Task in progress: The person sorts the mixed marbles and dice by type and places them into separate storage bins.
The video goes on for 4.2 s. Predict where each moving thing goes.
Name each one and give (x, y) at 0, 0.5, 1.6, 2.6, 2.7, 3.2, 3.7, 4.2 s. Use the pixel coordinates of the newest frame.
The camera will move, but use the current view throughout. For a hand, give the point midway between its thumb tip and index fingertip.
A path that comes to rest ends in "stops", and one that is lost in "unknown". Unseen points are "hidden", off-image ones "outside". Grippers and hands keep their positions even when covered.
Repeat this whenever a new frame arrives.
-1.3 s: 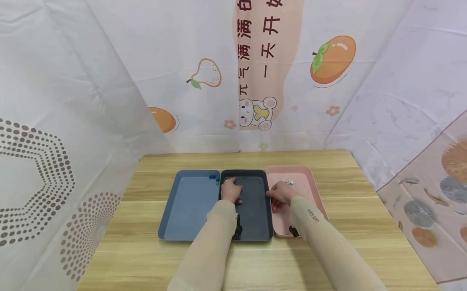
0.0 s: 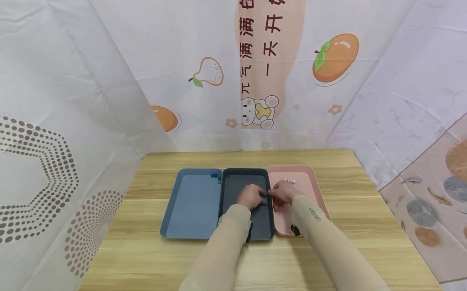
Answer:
green glass marble: (265, 200) (246, 237) stops
left hand: (265, 201) (265, 208) (256, 216) (237, 209) (232, 207) (214, 210) (215, 216) (216, 216)
right hand: (269, 198) (269, 198) (270, 198) (269, 198) (269, 197) (255, 202) (247, 220) (244, 231)

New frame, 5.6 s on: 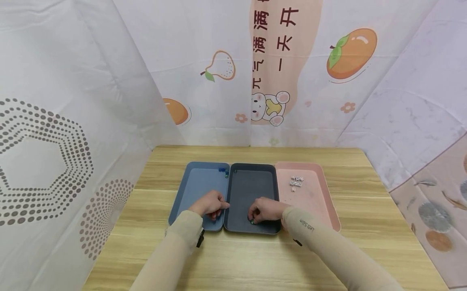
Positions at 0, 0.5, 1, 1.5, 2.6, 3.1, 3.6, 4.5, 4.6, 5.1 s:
green glass marble: (252, 221) (252, 204) (252, 197) (239, 187) (226, 179) (225, 178) (196, 169) stops
right hand: (250, 224) (250, 205) (249, 197) (237, 188) (224, 182) (223, 181) (226, 179) (256, 172) (260, 171) (280, 185)

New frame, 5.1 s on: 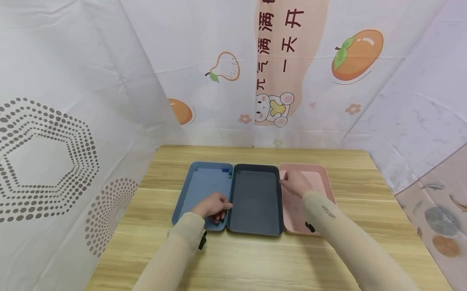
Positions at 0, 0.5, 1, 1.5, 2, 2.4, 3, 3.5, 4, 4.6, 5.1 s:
left hand: (227, 211) (226, 211) (226, 212) (228, 202) (241, 177) (245, 171) (241, 175) (241, 175) (244, 176) (245, 175) (248, 174)
right hand: (283, 186) (281, 199) stops

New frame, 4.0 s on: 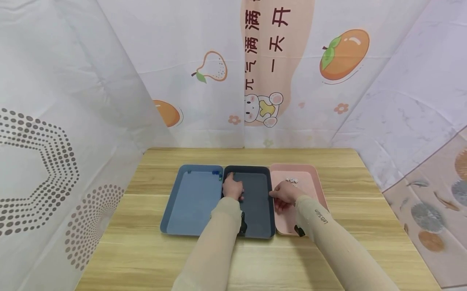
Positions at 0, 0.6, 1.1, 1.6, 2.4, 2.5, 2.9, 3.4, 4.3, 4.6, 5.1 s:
green glass marble: hidden hidden hidden hidden hidden hidden hidden (251, 176) (260, 182) (262, 185) (265, 192)
left hand: (234, 178) (236, 177) (239, 176) (241, 173) (245, 175) (245, 175) (247, 175) (254, 177) (262, 184) (264, 186) (267, 191)

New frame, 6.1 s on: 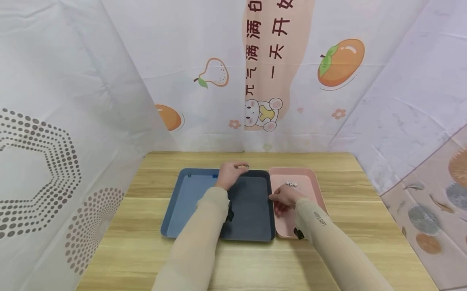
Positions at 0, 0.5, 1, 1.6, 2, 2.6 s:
green glass marble: (247, 167) (217, 165) (205, 173) (201, 182) (203, 184) hidden
left hand: (247, 168) (216, 165) (203, 173) (199, 182) (200, 184) unknown

